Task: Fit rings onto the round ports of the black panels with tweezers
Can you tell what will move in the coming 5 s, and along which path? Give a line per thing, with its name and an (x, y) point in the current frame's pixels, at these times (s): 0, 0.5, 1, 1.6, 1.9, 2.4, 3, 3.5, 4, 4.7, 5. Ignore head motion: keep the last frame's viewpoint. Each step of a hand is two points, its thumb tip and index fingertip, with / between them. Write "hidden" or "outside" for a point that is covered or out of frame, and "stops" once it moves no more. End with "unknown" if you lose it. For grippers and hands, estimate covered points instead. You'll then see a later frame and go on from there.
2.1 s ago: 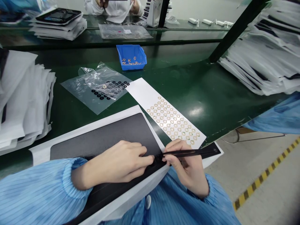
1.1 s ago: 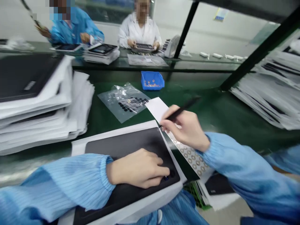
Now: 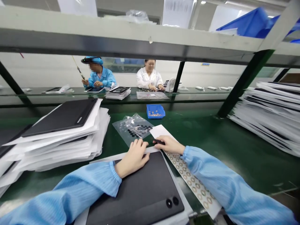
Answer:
black tweezers: (159, 142) (162, 139) (176, 132) (166, 139) (167, 138) (182, 136) (180, 141) (184, 158) (187, 186) stops
black panel with white foam sheet: (136, 191) (139, 188) (149, 168) (61, 102) (66, 105) (79, 113) stops
black panel with white foam sheet: hidden hidden (132, 191) (132, 191) (132, 191) (132, 191) (132, 191) (129, 197) (126, 187) (127, 182) (129, 181)
gold adhesive ring: hidden hidden hidden hidden hidden hidden hidden (170, 175) (168, 202) stops
left hand: (148, 154)/(149, 151) (149, 150)/(142, 156) (142, 141)/(130, 145) (43, 95)/(41, 101) unknown
right hand: (155, 146)/(155, 146) (155, 139)/(159, 145) (161, 136)/(165, 140) (158, 135)/(157, 142) (159, 134)/(160, 142) (171, 134)/(175, 140) (168, 141)/(174, 146) (174, 156)/(176, 163) (178, 180)/(178, 193) stops

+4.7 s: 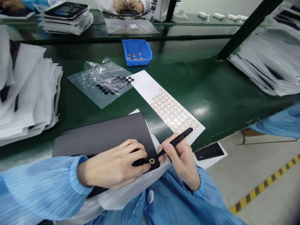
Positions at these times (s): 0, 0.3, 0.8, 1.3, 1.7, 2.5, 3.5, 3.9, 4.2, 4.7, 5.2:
black tweezers: (175, 142) (175, 142) (177, 145) (181, 147) (182, 150) (214, 129) (111, 97) (111, 98) (112, 94) (112, 90) (111, 90)
black panel with white foam sheet: (103, 150) (104, 149) (103, 149) (104, 149) (104, 149) (98, 157) (63, 196) stops
gold adhesive ring: (152, 161) (152, 161) (152, 160) hidden hidden (168, 148) hidden hidden hidden hidden hidden
clear plastic bag of black rings: (102, 82) (102, 82) (102, 82) (102, 82) (102, 82) (102, 82) (102, 82) (100, 80) (96, 79) (98, 81) (98, 82)
left hand: (143, 170)/(149, 168) (143, 169)/(150, 167) (143, 169)/(150, 164) (145, 167)/(155, 161) (147, 167)/(155, 161) (146, 164)/(148, 163) (128, 127)/(125, 136) (101, 98)/(103, 102) (105, 92)/(108, 95) (110, 94)/(112, 95) (114, 98)/(115, 100)
right hand: (163, 141)/(164, 150) (164, 141)/(164, 150) (164, 144)/(163, 152) (170, 146)/(167, 152) (169, 150)/(167, 154) (185, 134)/(184, 136) (110, 102)/(111, 102) (113, 101)/(110, 103) (107, 98)/(109, 100) (108, 94)/(113, 100) (111, 95)/(114, 98)

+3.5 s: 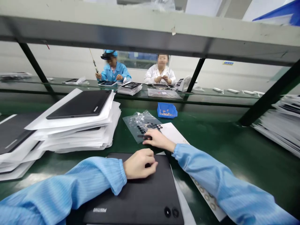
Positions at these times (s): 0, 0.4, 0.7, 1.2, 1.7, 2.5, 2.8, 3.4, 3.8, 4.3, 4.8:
black tweezers: (147, 137) (146, 137) (149, 135) (149, 132) (148, 132) (183, 182) (186, 203) (186, 204) (192, 200) (208, 213) (207, 213)
black panel with white foam sheet: (131, 189) (131, 189) (131, 189) (131, 189) (131, 189) (143, 181) (143, 182) (143, 181) (144, 181) (142, 176) (142, 176)
left hand: (156, 165)/(152, 172) (140, 135)/(139, 139) (144, 132)/(144, 135) (146, 134)/(146, 135) (147, 138)/(147, 139) (159, 172)/(148, 174) (159, 173)/(147, 178) (159, 173)/(148, 178) (162, 176)/(150, 182) (165, 209)/(172, 214) (166, 208)/(172, 213)
right hand: (144, 140)/(146, 140) (147, 139)/(144, 141) (145, 137)/(146, 139) (146, 134)/(148, 139) (147, 135)/(149, 138) (174, 189)/(178, 196) (177, 209)/(181, 218) (179, 210)/(183, 217) (179, 195)/(184, 211) (192, 196)/(192, 216) (190, 195)/(194, 216)

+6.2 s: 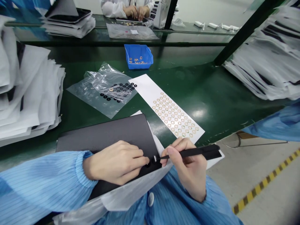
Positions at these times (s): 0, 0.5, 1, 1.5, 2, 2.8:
black tweezers: (187, 153) (121, 84) (125, 85) (140, 106) (149, 95) (182, 74)
black panel with white foam sheet: (107, 154) (108, 159) (113, 156) (114, 156) (117, 149) (134, 126)
small black ring: (155, 160) (155, 160) (155, 160) (155, 160) (159, 152) (185, 117)
left hand: (144, 162)/(146, 164) (142, 164)/(146, 164) (139, 149)/(145, 145) (126, 121)/(123, 118) (124, 109)/(106, 115) (62, 74)/(65, 86)
right hand: (169, 146)/(172, 159) (109, 91)/(118, 96) (115, 96)/(127, 103) (137, 111)/(140, 114) (135, 104)/(139, 108) (162, 82)/(156, 83)

